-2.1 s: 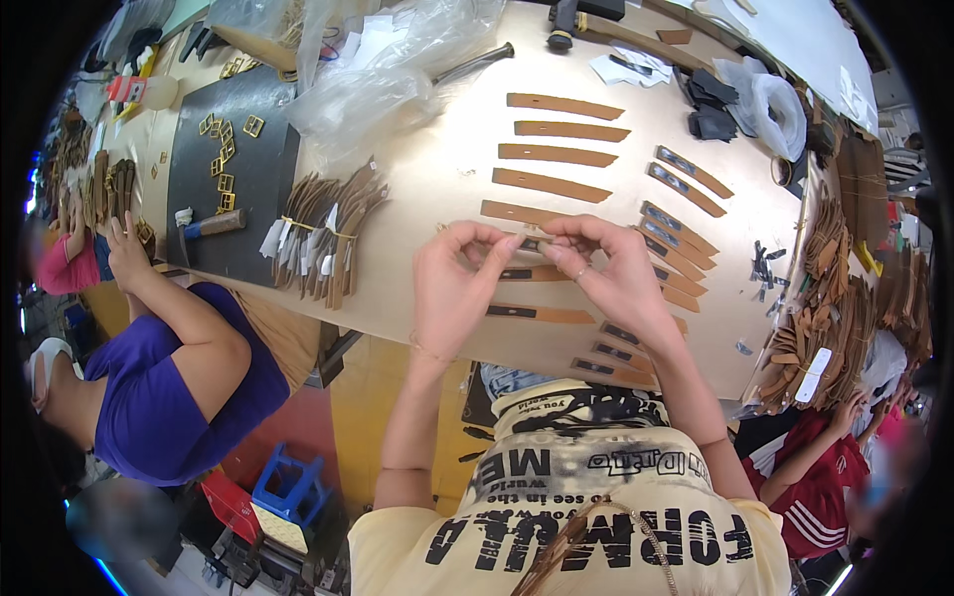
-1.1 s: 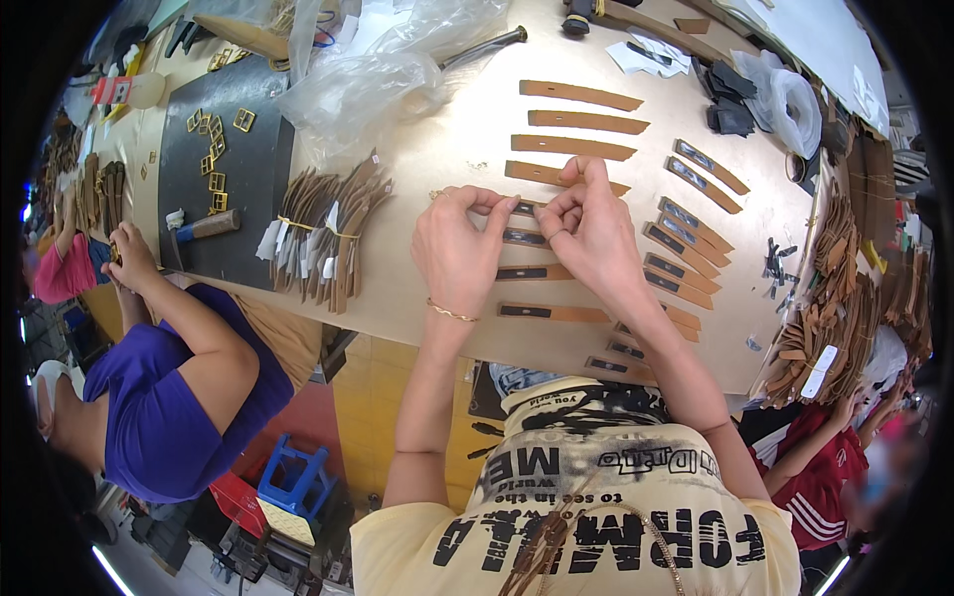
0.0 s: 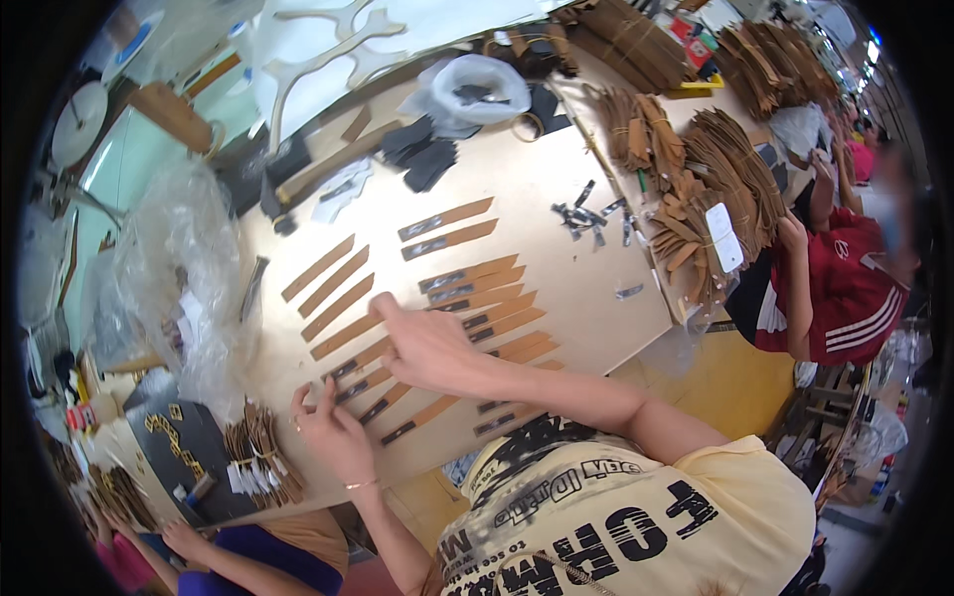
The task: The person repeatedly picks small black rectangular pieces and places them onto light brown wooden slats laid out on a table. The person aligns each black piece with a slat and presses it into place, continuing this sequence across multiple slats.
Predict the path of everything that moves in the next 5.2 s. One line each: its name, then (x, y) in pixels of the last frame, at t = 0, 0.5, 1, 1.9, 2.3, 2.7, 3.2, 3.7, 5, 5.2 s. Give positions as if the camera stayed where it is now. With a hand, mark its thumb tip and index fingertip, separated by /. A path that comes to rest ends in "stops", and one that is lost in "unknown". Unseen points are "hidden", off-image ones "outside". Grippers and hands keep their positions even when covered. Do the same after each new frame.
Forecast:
small black rectangular strip: hidden (588, 227) (507, 297) (334, 356) (330, 346) (317, 352) (320, 371) (322, 346) (328, 344) (318, 351)
left hand: (331, 406)/(327, 380) (376, 369)/(369, 347) (487, 322)/(483, 307) (334, 358)/(339, 361) (332, 350)/(333, 356) (326, 369)/(318, 360) (334, 389)/(325, 386) (323, 352)/(321, 358) (336, 383)/(328, 349) (338, 386)/(330, 349)
right hand: (398, 348)/(390, 312) (586, 245)/(594, 230) (529, 316)/(512, 305) (358, 343)/(370, 342) (355, 333)/(371, 331) (361, 346)/(360, 338) (363, 359)/(361, 350) (349, 328)/(369, 324) (354, 331)/(366, 324) (343, 356)/(335, 331)

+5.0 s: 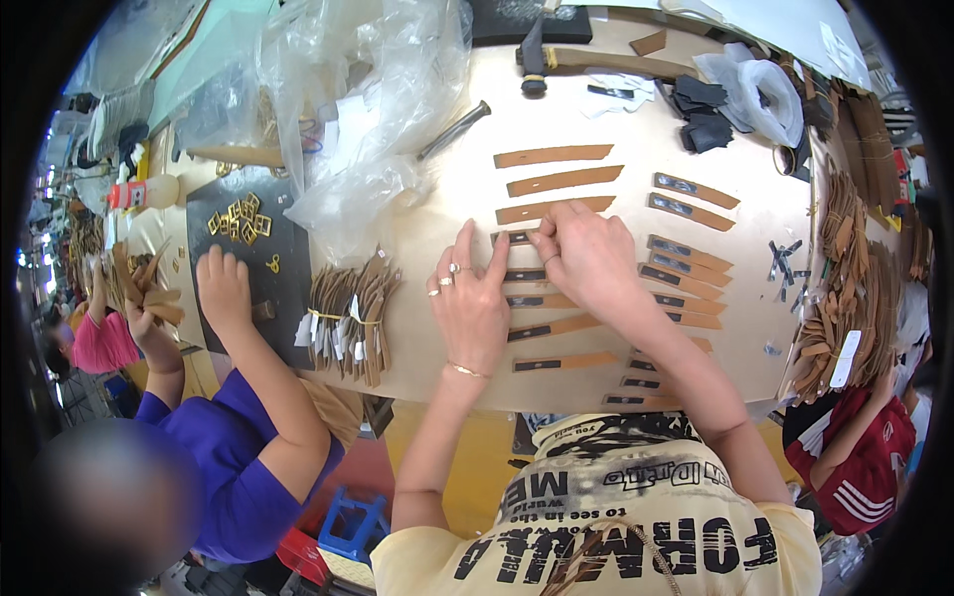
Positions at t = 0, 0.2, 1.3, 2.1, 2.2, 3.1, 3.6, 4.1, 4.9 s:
small black rectangular strip: hidden hidden (756, 263) (728, 292) (677, 305) (694, 286) (710, 290) (735, 281) (722, 289)
left hand: (485, 276)/(500, 238) (484, 280)/(501, 239) (635, 301)/(656, 279) (687, 321)/(690, 296) (678, 317)/(678, 286) (711, 295)/(708, 285) (721, 290)/(719, 273) (712, 303)/(734, 288) (708, 293)/(715, 275)
right hand: (543, 235)/(556, 235) (522, 256)/(526, 226) (751, 268)/(762, 267) (747, 303)/(735, 306) (705, 316)/(694, 320) (727, 326)/(722, 319) (732, 329)/(729, 315) (742, 317)/(738, 300) (732, 310)/(734, 297)

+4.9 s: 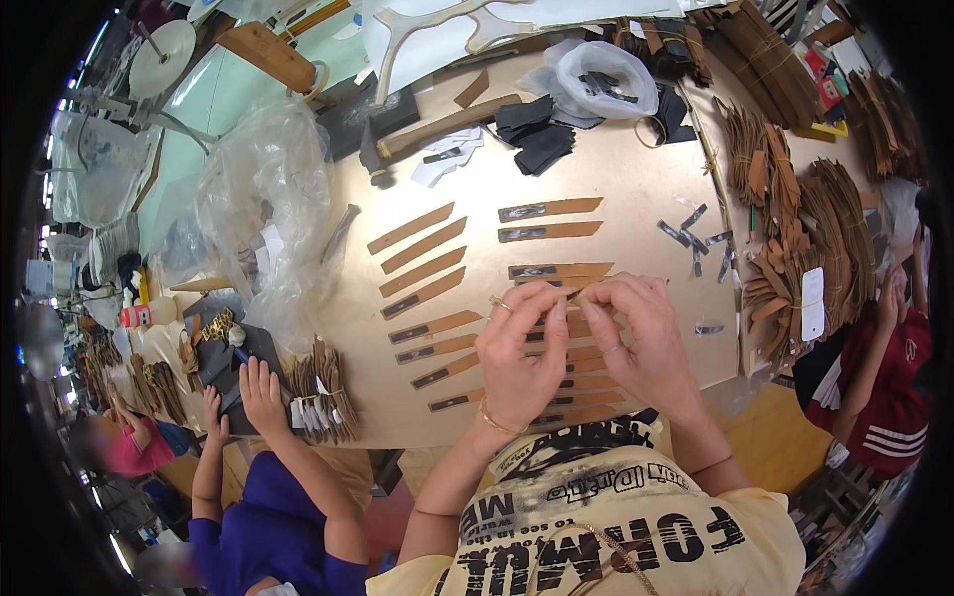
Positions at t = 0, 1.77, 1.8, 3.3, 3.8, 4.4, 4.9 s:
small black rectangular strip: (572, 297) (425, 382) (422, 383) (387, 285) stops
left hand: (556, 305)/(558, 286) (471, 374)/(468, 365) (467, 377)/(463, 369) (408, 291)/(400, 287) (409, 290)/(400, 286) (411, 290)/(403, 284) (402, 312)/(400, 284)
right hand: (592, 313)/(592, 299) (476, 367)/(462, 363) (469, 370)/(456, 367) (428, 288)/(420, 263) (431, 285)/(434, 249) (434, 281)/(440, 244) (432, 278)/(438, 242)

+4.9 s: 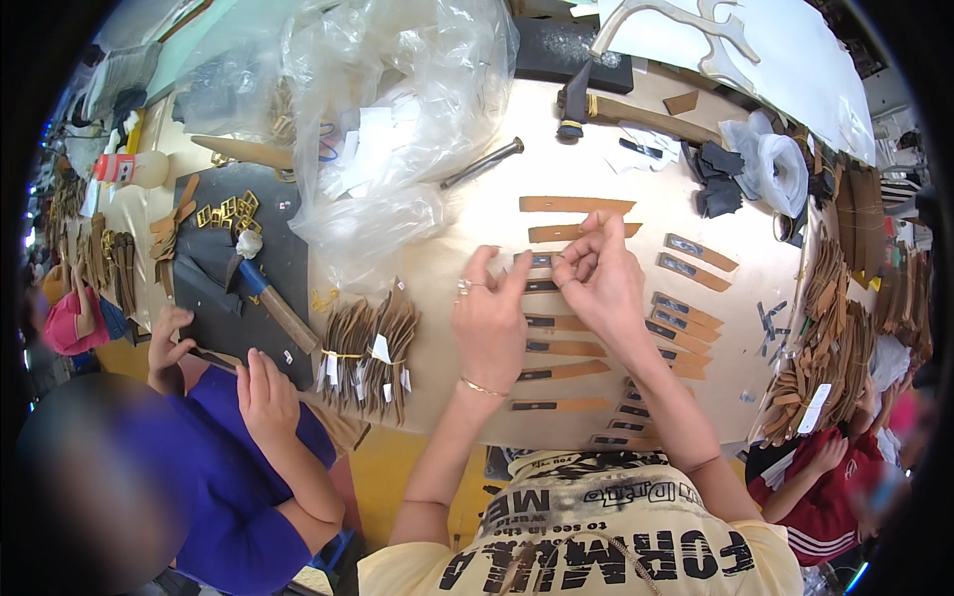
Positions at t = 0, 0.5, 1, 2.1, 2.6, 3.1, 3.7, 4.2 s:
small black rectangular strip: hidden hidden hidden (758, 306) (786, 317) (730, 368) (738, 362) (713, 372)
left hand: (504, 285)/(522, 254) (499, 295)/(517, 257) (459, 270)/(471, 234) (712, 368)/(720, 350) (723, 379)/(736, 362) (716, 382)/(725, 363) (705, 383)/(735, 375) (688, 392)/(705, 379)
right hand: (559, 262)/(583, 228) (542, 293)/(550, 252) (734, 315)/(739, 308) (761, 313)/(763, 306) (791, 321)/(794, 317) (736, 375)/(741, 363) (731, 397)/(738, 384) (718, 401)/(721, 384)

